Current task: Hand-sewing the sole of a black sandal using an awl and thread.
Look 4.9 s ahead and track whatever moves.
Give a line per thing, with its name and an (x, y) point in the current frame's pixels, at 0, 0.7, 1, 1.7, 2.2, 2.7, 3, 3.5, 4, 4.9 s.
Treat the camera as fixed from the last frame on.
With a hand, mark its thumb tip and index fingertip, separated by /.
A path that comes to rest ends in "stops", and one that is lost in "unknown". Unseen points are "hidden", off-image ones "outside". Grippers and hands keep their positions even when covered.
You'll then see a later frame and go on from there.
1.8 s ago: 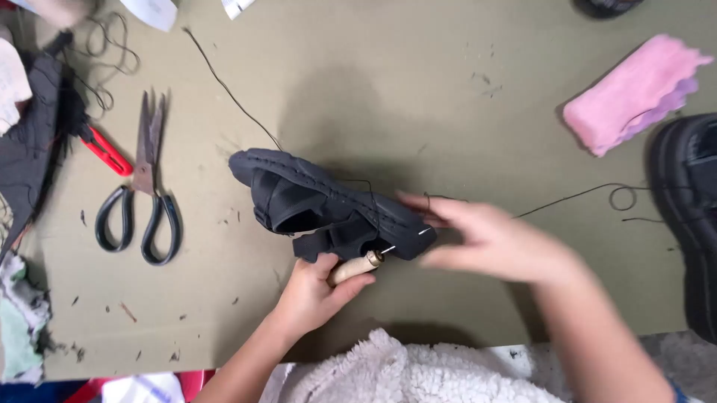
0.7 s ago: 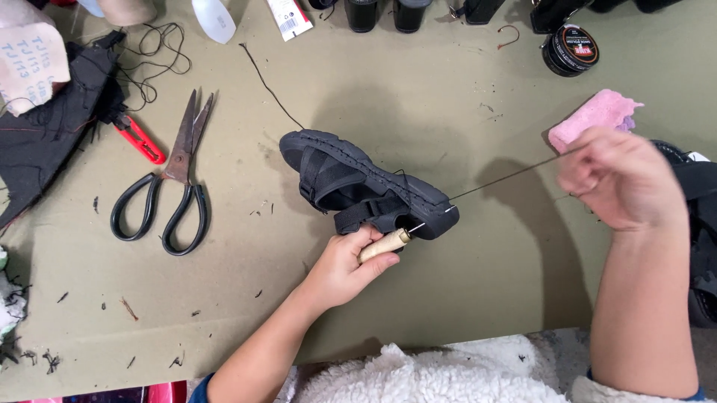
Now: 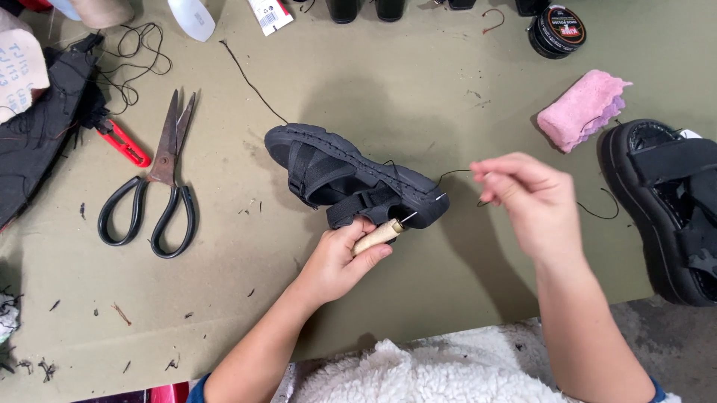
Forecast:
black strappy sandal: (354, 177) (354, 177) (353, 175) (364, 163) (361, 172) (355, 170) (353, 172) (352, 175) (349, 179) (349, 184)
wooden-handled awl: (381, 234) (381, 234) (381, 232) (409, 209) (411, 208) (412, 208) (409, 204) (411, 214) (409, 216) (405, 220)
black sewing thread: (462, 171) (552, 193) (550, 192) (559, 194) (567, 194) (560, 191) stops
left hand: (386, 250)/(375, 244) (387, 250)/(376, 242) (383, 245)/(376, 240) (406, 209)/(409, 228) (404, 211)/(415, 230) (402, 207)/(415, 231) (408, 213)/(410, 235) (395, 213)/(413, 236) (399, 216)/(414, 239) (399, 227)/(410, 247)
right hand: (488, 176)/(479, 168) (456, 204)/(458, 192) (459, 201)/(458, 197) (428, 187)/(454, 163) (433, 182)/(456, 144) (432, 177)/(452, 139) (429, 175)/(447, 137) (428, 176)/(447, 137) (427, 173)/(440, 136) (424, 178)/(437, 141)

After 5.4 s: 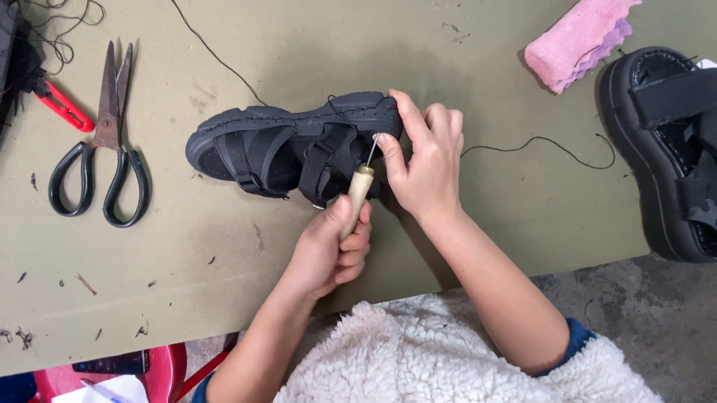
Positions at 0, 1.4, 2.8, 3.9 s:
wooden-handled awl: (360, 190) (355, 195) (334, 236) (338, 230)
left hand: (344, 193)/(366, 217) (360, 217)/(349, 221) (335, 254)/(340, 277) (341, 246)/(338, 274)
right hand: (379, 135)/(390, 94) (374, 134)/(420, 72) (371, 149)/(382, 116) (369, 151)/(386, 131)

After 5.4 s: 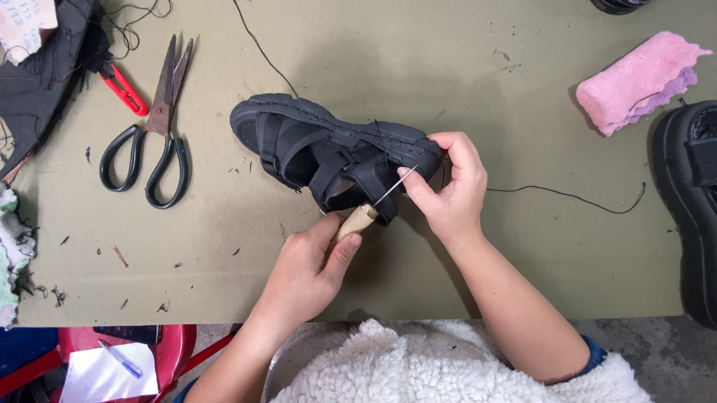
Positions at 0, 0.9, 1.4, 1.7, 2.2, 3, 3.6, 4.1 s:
black strappy sandal: (334, 148) (336, 145) (335, 144) (334, 144) (336, 143) (335, 144) (335, 143) (360, 162)
wooden-handled awl: (357, 222) (340, 229) (335, 231) (340, 227) (337, 225) (354, 221) (341, 146) (329, 79)
black sewing thread: (560, 194) (560, 194) (560, 194) (560, 194) (560, 194) (560, 194) (560, 194) (579, 183)
left hand: (353, 236)/(350, 248) (339, 249)/(323, 256) (333, 251)/(318, 262) (340, 247)/(324, 259) (336, 243)/(322, 251) (346, 242)/(340, 245) (100, 196)/(93, 211) (332, 101)/(328, 85)
right hand: (402, 167)/(424, 145) (404, 166)/(424, 154) (403, 166)/(426, 153) (404, 167)/(425, 152) (405, 164)/(425, 152) (401, 165)/(425, 148) (403, 171)/(447, 135) (434, 170)/(439, 153)

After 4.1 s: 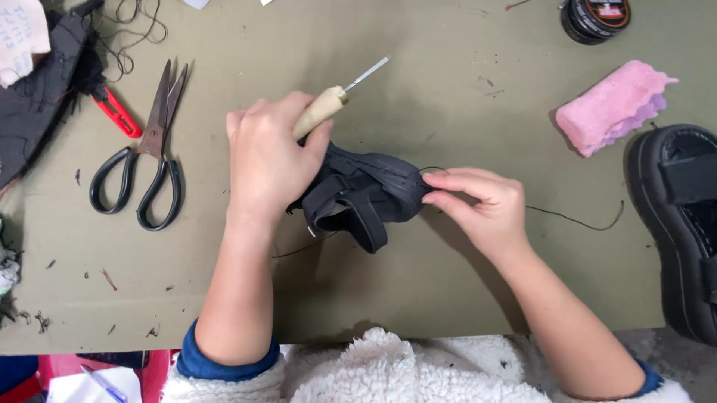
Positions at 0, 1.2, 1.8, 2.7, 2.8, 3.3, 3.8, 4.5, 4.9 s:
black strappy sandal: (353, 188) (348, 174) (348, 174) (336, 195) (336, 196) (341, 203) (359, 202) (362, 203) (341, 197)
wooden-handled awl: (322, 110) (336, 98) (338, 100) (341, 106) (337, 106) (346, 116) (375, 120) (374, 121) (337, 110)
black sewing thread: (560, 215) (424, 154) (425, 160) (413, 215) (420, 222) (439, 236) (439, 271) (447, 266) (431, 226)
left hand: (325, 130)/(321, 115) (312, 115)/(314, 124) (320, 120)/(323, 109) (327, 120)/(330, 114) (330, 119)/(328, 113) (326, 126)/(320, 137) (346, 129)/(338, 136) (344, 130)/(337, 139) (332, 122)/(328, 124)
right hand: (424, 195)/(428, 179) (439, 170)/(428, 148) (430, 176)/(428, 155) (427, 209)/(418, 228) (424, 227)/(412, 234) (435, 225)/(428, 241) (425, 234)/(450, 235) (446, 227)/(458, 251) (432, 232)/(423, 254)

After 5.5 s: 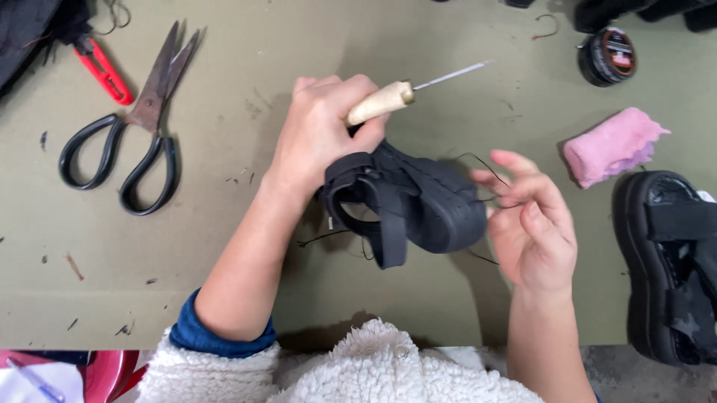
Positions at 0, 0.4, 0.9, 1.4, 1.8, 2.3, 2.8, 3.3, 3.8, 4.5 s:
black strappy sandal: (398, 196) (398, 198) (402, 199) (410, 191) (419, 181) (408, 173) (407, 181) (404, 191) (405, 191) (403, 184)
wooden-handled awl: (383, 102) (386, 103) (387, 106) (386, 99) (391, 101) (445, 244) (445, 272) (474, 315) (482, 366) (468, 363)
black sewing thread: (484, 168) (468, 184) (525, 221) (570, 251) stops
left hand: (375, 111)/(353, 127) (382, 119)/(376, 120) (381, 117)/(376, 119) (374, 113)/(366, 125) (381, 113)/(371, 127) (433, 241)/(436, 213) (446, 256)/(440, 232) (473, 302)/(461, 278) (490, 335)/(466, 335) (462, 336)/(454, 341)
right hand: (527, 208)/(509, 202) (480, 233)/(473, 158) unknown

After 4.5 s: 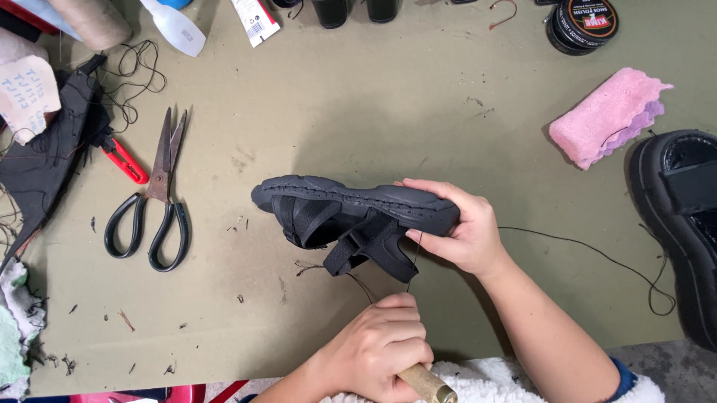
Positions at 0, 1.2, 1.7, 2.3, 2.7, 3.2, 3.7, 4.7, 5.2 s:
black strappy sandal: (353, 213) (347, 226) (341, 231) (341, 205) (340, 205) (349, 228) (356, 224) (347, 218) (325, 209)
wooden-handled awl: (430, 384) (346, 315) (436, 394) (374, 297) (371, 295) (176, 295) (278, 238) (254, 240) (234, 240)
black sewing thread: (577, 242) (577, 242) (577, 242) (577, 242) (577, 242) (577, 242) (592, 245) (579, 245) (575, 268)
left hand: (424, 357)/(417, 362) (352, 311)/(360, 293) (420, 349)/(417, 345) (402, 295)/(382, 297) (395, 295)/(379, 297) (206, 285)/(212, 289) (288, 229)/(294, 212) (279, 223)/(273, 209) (261, 230)/(254, 218)
right hand: (405, 232)/(407, 185) (395, 244)/(412, 184) (387, 255)/(430, 179) (393, 226)/(436, 146) (394, 225)/(428, 152) (401, 231)/(408, 196) (439, 222)/(438, 179) (446, 201)/(450, 209) (413, 160)/(418, 160)

